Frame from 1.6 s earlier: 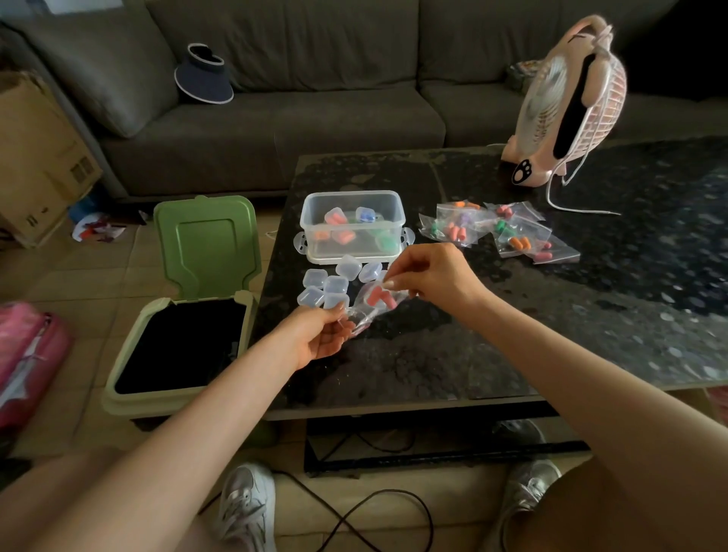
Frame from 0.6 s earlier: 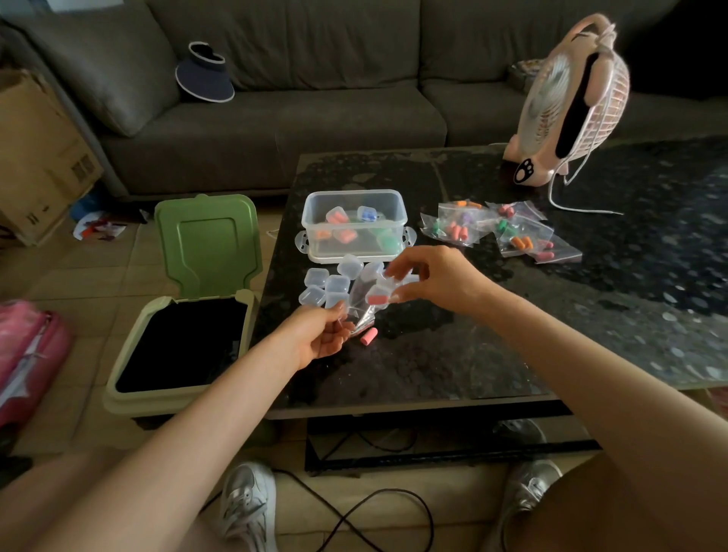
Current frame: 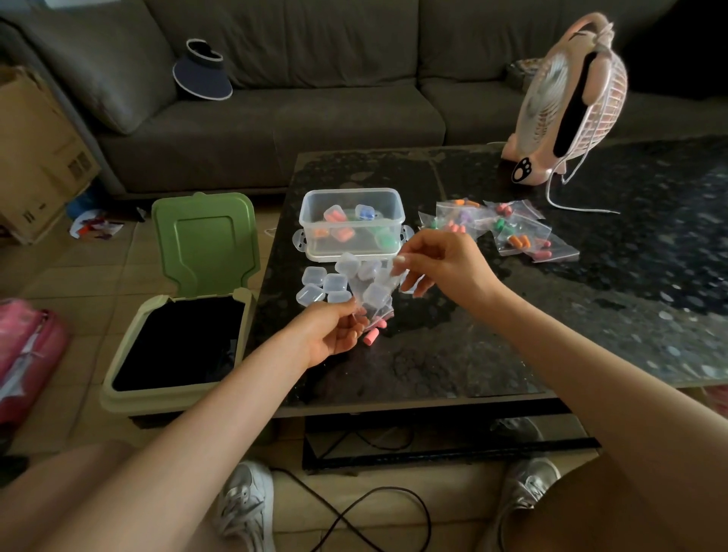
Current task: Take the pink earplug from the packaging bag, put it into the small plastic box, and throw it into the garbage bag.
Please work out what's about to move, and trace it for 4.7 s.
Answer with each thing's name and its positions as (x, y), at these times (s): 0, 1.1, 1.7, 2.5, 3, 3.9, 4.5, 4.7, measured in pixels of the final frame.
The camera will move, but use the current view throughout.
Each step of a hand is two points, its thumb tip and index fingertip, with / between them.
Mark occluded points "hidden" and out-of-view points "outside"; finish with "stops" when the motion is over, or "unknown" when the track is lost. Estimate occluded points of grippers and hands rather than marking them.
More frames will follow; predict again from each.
clear plastic packaging bag: (377, 296) (516, 350) (434, 348) (318, 288) (258, 331) stops
small clear plastic box: hidden (377, 295) (377, 295) (377, 295) (366, 279) (355, 287) (347, 296) (347, 297)
left hand: (360, 305)/(367, 315) (368, 320)/(363, 309) (383, 319)/(376, 307) (327, 287)/(327, 287) (320, 302)/(292, 264) (374, 300)/(354, 271) (356, 297)/(331, 273) (357, 300)/(333, 273)
right hand: (396, 259)/(396, 261) (465, 323)/(486, 329) (383, 321)/(399, 329) (380, 283)/(371, 274) (361, 289)/(358, 272) (353, 282)/(346, 279) (404, 325)/(392, 323) (386, 324)/(389, 316)

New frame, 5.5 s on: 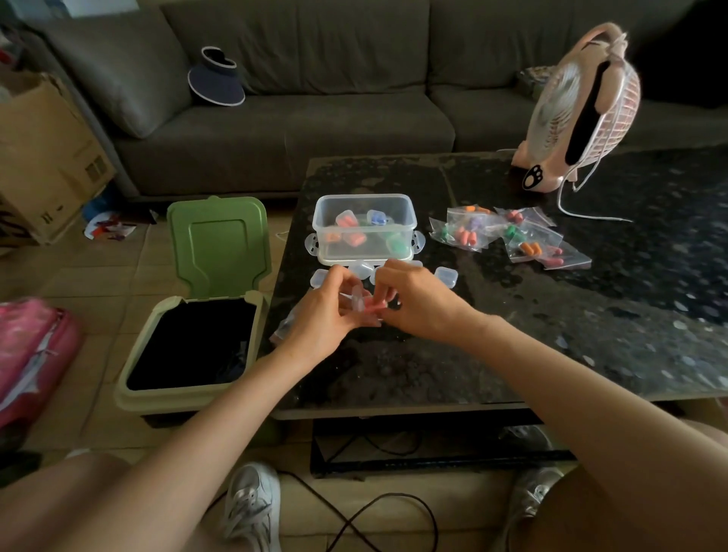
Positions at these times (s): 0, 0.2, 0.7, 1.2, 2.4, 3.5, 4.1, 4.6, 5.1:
clear plastic packaging bag: (283, 328) (283, 328) (283, 328) hidden (250, 291) hidden hidden hidden hidden
small clear plastic box: (363, 302) (366, 301) (365, 301) (369, 287) (358, 219) stops
clear plastic packaging bag: (468, 236) (468, 236) (468, 236) (468, 236) (468, 236) (468, 236) (468, 236) (425, 236) (375, 320)
pink foam earplug: (463, 238) (463, 238) (463, 238) (463, 238) (463, 238) (463, 238) (463, 238) (415, 244) (367, 333)
pink foam earplug: (472, 239) (472, 239) (472, 239) (472, 239) (472, 239) (472, 239) (472, 239) (422, 238) (376, 331)
left hand: (380, 317)/(360, 285) (383, 315)/(361, 284) (379, 312)/(361, 285) (365, 294)/(348, 271) (252, 292)/(247, 288) (349, 272)/(345, 261) (388, 295)/(383, 283) (387, 265)/(387, 275) (382, 305)/(373, 290)
right hand: (370, 312)/(379, 304) (375, 309)/(376, 302) (368, 281)/(370, 292) (371, 288)/(371, 274) (341, 297)/(334, 292) (442, 262)/(439, 251) (460, 270)/(474, 241) (432, 274)/(427, 237) (424, 307)/(411, 294)

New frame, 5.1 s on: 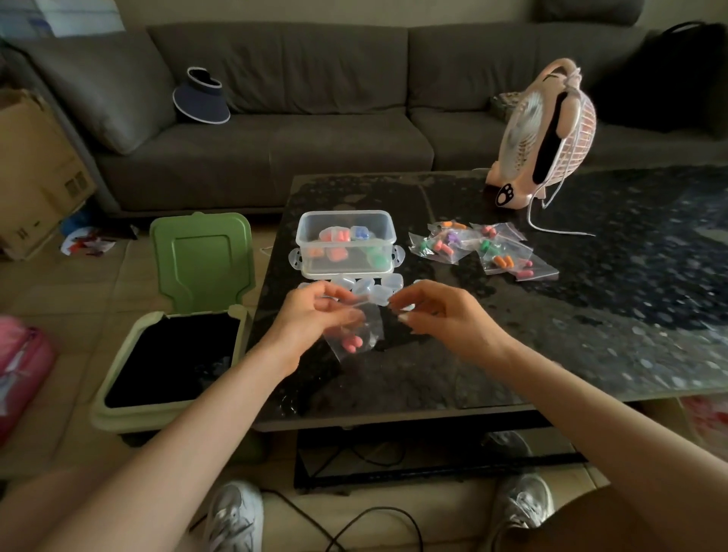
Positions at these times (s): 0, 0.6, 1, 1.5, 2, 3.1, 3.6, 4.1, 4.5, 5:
clear plastic packaging bag: (355, 331) (356, 345) (352, 354) (352, 353) (360, 355) (367, 351) (373, 340) (371, 348) (370, 353) (377, 356)
pink foam earplug: (348, 344) (345, 367) (345, 373) (342, 370) (354, 373) (360, 374) (368, 363) (367, 370) (360, 374) (372, 379)
pink foam earplug: (356, 341) (356, 367) (356, 370) (353, 367) (366, 368) (371, 368) (378, 360) (379, 364) (375, 367) (384, 376)
left hand: (362, 316)/(353, 302) (352, 323)/(347, 308) (372, 323)/(351, 311) (369, 332)/(356, 314) (366, 330)/(358, 322) (354, 317)/(346, 313) (349, 315)/(338, 314) (354, 312)/(340, 312) (356, 313)/(348, 314) (363, 317)/(350, 324)
right hand: (401, 318)/(389, 305) (372, 316)/(371, 316) (364, 330)/(363, 317) (370, 334)/(371, 326) (368, 325)/(370, 321) (363, 327)/(372, 330) (376, 321)/(388, 323) (372, 321)/(377, 331) (367, 323)/(364, 327) (379, 339)/(366, 319)

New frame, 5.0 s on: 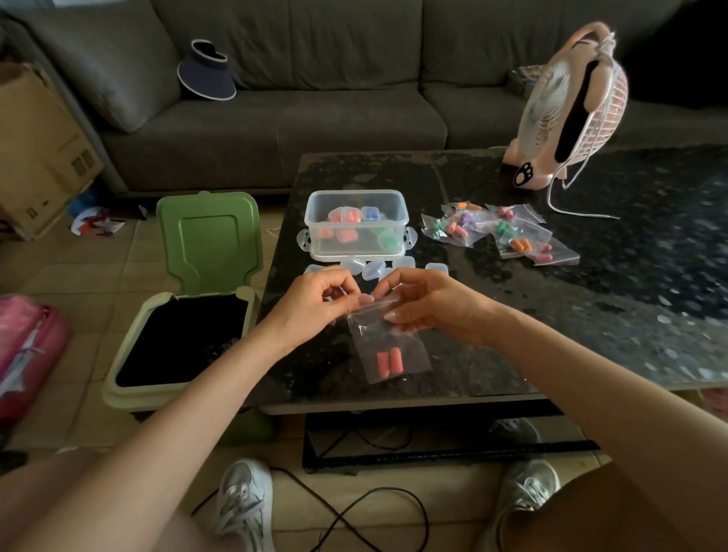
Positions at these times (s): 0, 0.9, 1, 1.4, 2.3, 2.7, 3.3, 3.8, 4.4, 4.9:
clear plastic packaging bag: (389, 340) (369, 334) (358, 327) (379, 331) (377, 305) (380, 308) (389, 296) (384, 290) stops
pink foam earplug: (383, 364) (356, 356) (346, 346) (372, 350) (374, 291) (363, 324) (358, 317) (354, 321) (349, 325) (351, 326)
pink foam earplug: (396, 361) (370, 355) (359, 346) (385, 344) (385, 285) (371, 320) (387, 312) (382, 300) (366, 294) (370, 294)
left hand: (375, 300)/(362, 307) (367, 283)/(353, 295) (355, 272)/(343, 289) (356, 284)/(350, 301) (348, 309)/(353, 309) (351, 308)/(366, 319) (352, 309)/(357, 317) (354, 314)/(353, 313) (351, 290)/(354, 295) (375, 298)/(372, 293)
right hand: (391, 323)/(378, 302) (383, 314)/(373, 303) (381, 315)/(366, 298) (398, 320)/(393, 306) (393, 290)/(393, 281) (401, 290)/(398, 282) (407, 271)/(402, 262) (408, 271)/(402, 264) (408, 276)/(403, 273) (399, 284)/(395, 283)

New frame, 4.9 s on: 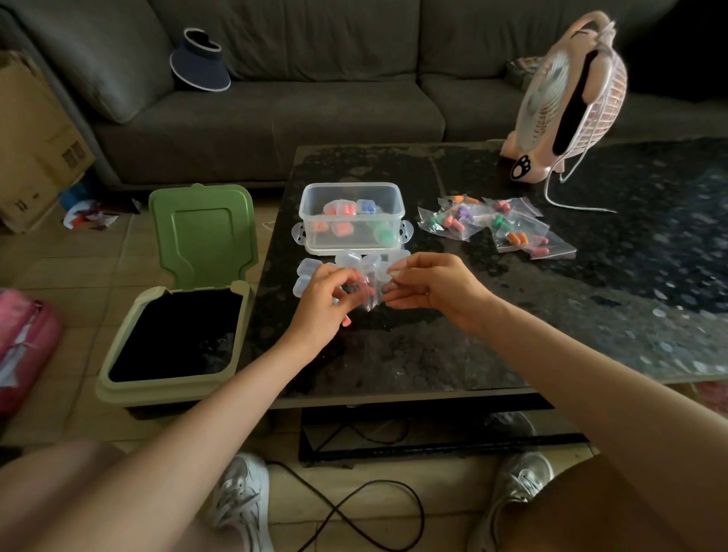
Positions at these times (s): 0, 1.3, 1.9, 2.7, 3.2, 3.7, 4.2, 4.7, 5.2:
clear plastic packaging bag: (373, 282) (402, 288) stops
pink foam earplug: (346, 321) (351, 323) (349, 329) hidden hidden hidden (355, 297) (349, 304) (351, 302)
pink foam earplug: (365, 288) (340, 318) (337, 326) hidden hidden hidden (357, 289) (350, 295) (350, 295)
small clear plastic box: hidden (392, 264) (345, 282) (320, 287) (332, 302) (332, 292) (348, 300) (340, 295) (344, 294)
left hand: (370, 292)/(367, 287) (361, 330)/(353, 306) (368, 299)/(349, 281) (338, 293)/(314, 278) (359, 318)/(336, 297) (341, 295)/(341, 290) (368, 325)/(357, 296) (365, 314)/(347, 290) (362, 312)/(343, 287)
right hand: (395, 278)/(390, 277) (382, 268)/(389, 244) (343, 291)/(342, 262) (339, 334)/(336, 322) (355, 322)/(356, 317) (372, 324)/(362, 325) (351, 296)/(362, 280) (351, 303)/(344, 296) (359, 286)/(352, 269)

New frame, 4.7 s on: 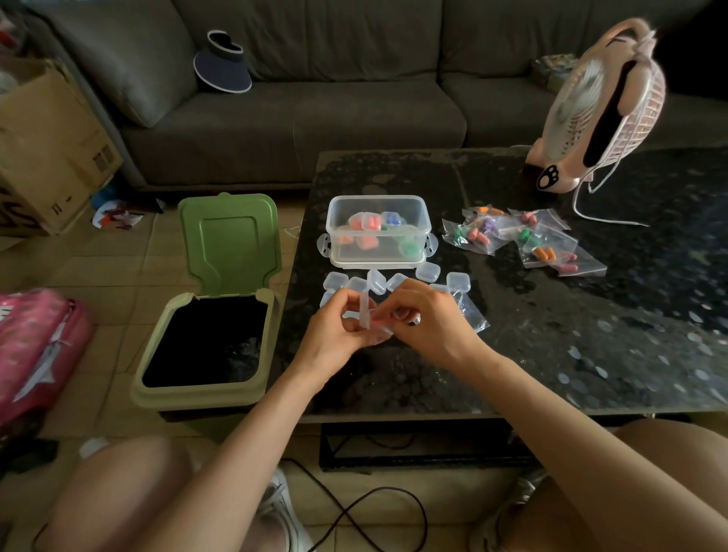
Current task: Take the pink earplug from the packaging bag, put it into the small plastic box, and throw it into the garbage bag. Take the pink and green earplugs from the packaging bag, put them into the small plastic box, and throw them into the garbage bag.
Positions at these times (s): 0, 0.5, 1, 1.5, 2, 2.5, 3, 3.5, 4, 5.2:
clear plastic packaging bag: (471, 315) (471, 315) (471, 315) (471, 315) (471, 315) (459, 327) (456, 339) (395, 298) (212, 266) (246, 350)
small clear plastic box: (370, 315) (373, 315) (376, 313) (385, 314) (423, 300) (439, 292) (426, 290) (404, 267) (384, 245) (384, 245)
left hand: (393, 334)/(375, 309) (390, 332)/(372, 306) (393, 330)/(374, 302) (397, 336)/(391, 289) (412, 324)/(396, 307) (425, 319)/(424, 313) (437, 339)/(440, 329) (375, 311)/(373, 311) (206, 277)/(205, 277) (388, 300)/(383, 292)
right hand: (380, 323)/(373, 316) (388, 306)/(381, 289) (389, 308)/(387, 285) (385, 295)/(382, 300) (422, 298)/(426, 284) (443, 285)/(446, 276) (429, 289)/(433, 278) (404, 213)/(404, 214) (404, 281)/(400, 277) (458, 263)/(458, 255)

